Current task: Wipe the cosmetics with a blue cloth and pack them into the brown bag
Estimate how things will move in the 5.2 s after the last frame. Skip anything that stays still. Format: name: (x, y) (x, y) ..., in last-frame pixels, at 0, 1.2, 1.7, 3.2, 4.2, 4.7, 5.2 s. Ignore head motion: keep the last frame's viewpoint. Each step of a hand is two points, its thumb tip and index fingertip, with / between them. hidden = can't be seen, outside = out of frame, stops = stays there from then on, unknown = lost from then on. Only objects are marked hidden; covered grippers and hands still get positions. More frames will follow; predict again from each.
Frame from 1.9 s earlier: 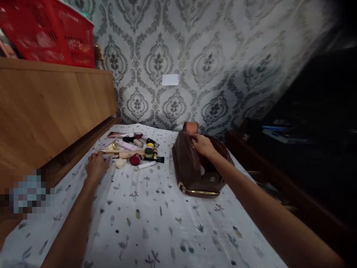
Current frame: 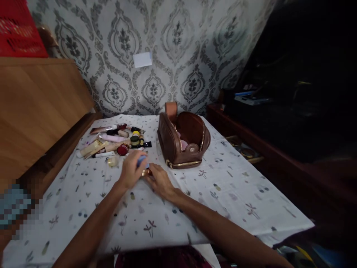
blue cloth: (142, 162) (138, 168) (141, 167) (142, 164) (141, 160) (141, 161) (144, 164)
square gold compact: (146, 172) (147, 168) (150, 168) (149, 171) (152, 165) (151, 164) (151, 169)
left hand: (146, 157)/(147, 158) (138, 153)/(143, 159) (139, 155)/(144, 159) (146, 161)/(145, 164) (145, 159)/(143, 156) (146, 160)/(144, 156) (148, 163)/(148, 158)
right hand: (146, 175)/(145, 173) (145, 169)/(147, 164) (147, 169)/(149, 162) (151, 166)/(149, 157) (155, 160)/(155, 157) (152, 163)/(155, 159) (150, 167)/(151, 158)

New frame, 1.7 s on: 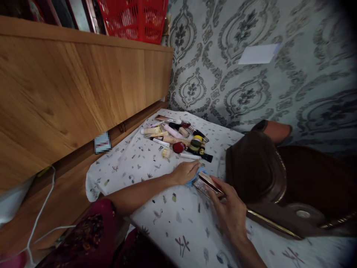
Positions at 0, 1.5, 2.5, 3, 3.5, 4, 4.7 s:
blue cloth: (195, 177) (203, 176) (198, 170) (200, 172) (204, 177) (198, 170) (197, 172)
square gold compact: (208, 186) (210, 190) (212, 184) (211, 183) (209, 188) (211, 180) (205, 184)
left hand: (199, 164)/(202, 171) (210, 177)/(205, 178) (206, 173)/(202, 167) (208, 174)/(204, 168) (209, 180)/(211, 174) (208, 180)/(207, 171) (206, 175)/(202, 171)
right hand: (207, 186)/(209, 178) (216, 188)/(218, 176) (225, 185)/(223, 180) (215, 183)/(219, 181) (210, 186)/(215, 177) (216, 185)/(224, 188) (209, 188)/(216, 178)

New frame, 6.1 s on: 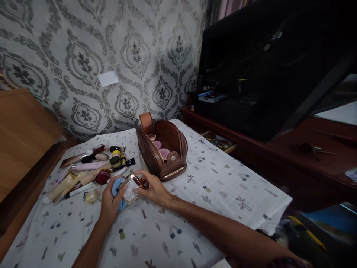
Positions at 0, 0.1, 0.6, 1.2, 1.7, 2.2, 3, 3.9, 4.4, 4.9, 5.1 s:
blue cloth: (118, 188) (118, 188) (124, 184) (127, 183) (139, 190) (137, 201) (112, 199) (122, 205) (125, 203) (125, 197) (130, 189)
square gold compact: (131, 189) (131, 189) (133, 188) (132, 187) (129, 182) (130, 184) (129, 189) (133, 191) (133, 190) (137, 192) (136, 196)
left hand: (125, 183)/(122, 179) (125, 183)/(122, 179) (127, 183)/(123, 171) (123, 183)/(125, 176) (138, 195)/(145, 192) (131, 202)/(142, 203) (115, 182)/(115, 179) (127, 185)/(129, 183) (124, 185)/(127, 182) (122, 186)/(123, 175) (126, 189)/(130, 181)
right hand: (134, 192)/(132, 176) (135, 192)/(133, 177) (136, 192)/(133, 175) (135, 188)/(134, 173) (138, 178)/(134, 174) (135, 184)/(136, 175) (135, 186)/(131, 174) (129, 197)/(131, 178) (129, 196)/(130, 179) (132, 199)/(131, 176) (133, 204)/(129, 176)

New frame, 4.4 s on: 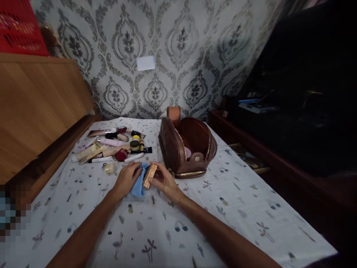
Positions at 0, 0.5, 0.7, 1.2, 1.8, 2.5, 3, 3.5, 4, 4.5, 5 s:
blue cloth: (139, 184) (141, 179) (149, 174) (146, 175) (141, 175) (140, 173) (140, 173) (139, 174) (139, 178) (137, 167) (137, 161)
square gold compact: (150, 176) (153, 179) (152, 182) (148, 185) (147, 183) (150, 178) (150, 175) (148, 180) (153, 172) (146, 173) (144, 176)
left hand: (141, 168)/(144, 166) (140, 168)/(143, 159) (145, 172)/(151, 167) (146, 170)/(149, 170) (141, 163)/(139, 173) (141, 162)/(141, 170) (141, 162)/(138, 173) (139, 163)/(137, 176) (141, 161)/(148, 165) (140, 160)/(145, 162) (136, 158)/(137, 167)
right hand: (148, 179)/(149, 164) (148, 183)/(151, 162) (147, 187)/(149, 162) (147, 185)/(148, 164) (146, 187)/(148, 162) (149, 178)/(151, 169) (149, 174)/(154, 166) (150, 175)/(149, 167) (155, 169)/(157, 162) (154, 169)/(156, 169) (147, 182)/(149, 164)

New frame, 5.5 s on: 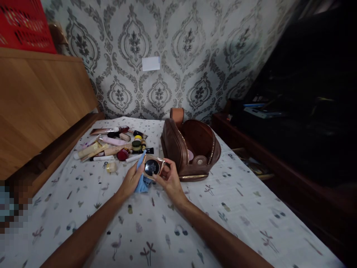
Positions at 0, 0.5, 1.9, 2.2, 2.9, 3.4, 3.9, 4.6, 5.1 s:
blue cloth: (141, 179) (138, 165) (137, 166) (138, 166) (149, 159) (171, 153) (172, 152) (171, 156) (171, 155)
square gold compact: (152, 167) (146, 173) (146, 175) (147, 178) (161, 174) (193, 147) (195, 124) hidden hidden
left hand: (145, 163)/(149, 158) (139, 160)/(142, 171) (138, 160)/(139, 170) (137, 160)/(137, 171) (152, 156)/(152, 151) (167, 148)/(178, 137) (167, 148)/(178, 140) stops
right hand: (152, 174)/(162, 162) (151, 176)/(152, 163) (153, 175)/(154, 168) (152, 176)/(154, 164) (168, 181)/(166, 158) (202, 152)/(203, 132) (198, 126)/(197, 115) (184, 133)/(185, 128) (184, 131)/(181, 129)

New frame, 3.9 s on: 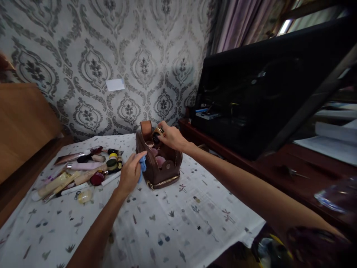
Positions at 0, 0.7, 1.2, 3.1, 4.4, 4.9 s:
right hand: (160, 136)/(158, 127) (154, 143)/(155, 138) (153, 142)/(151, 139) unknown

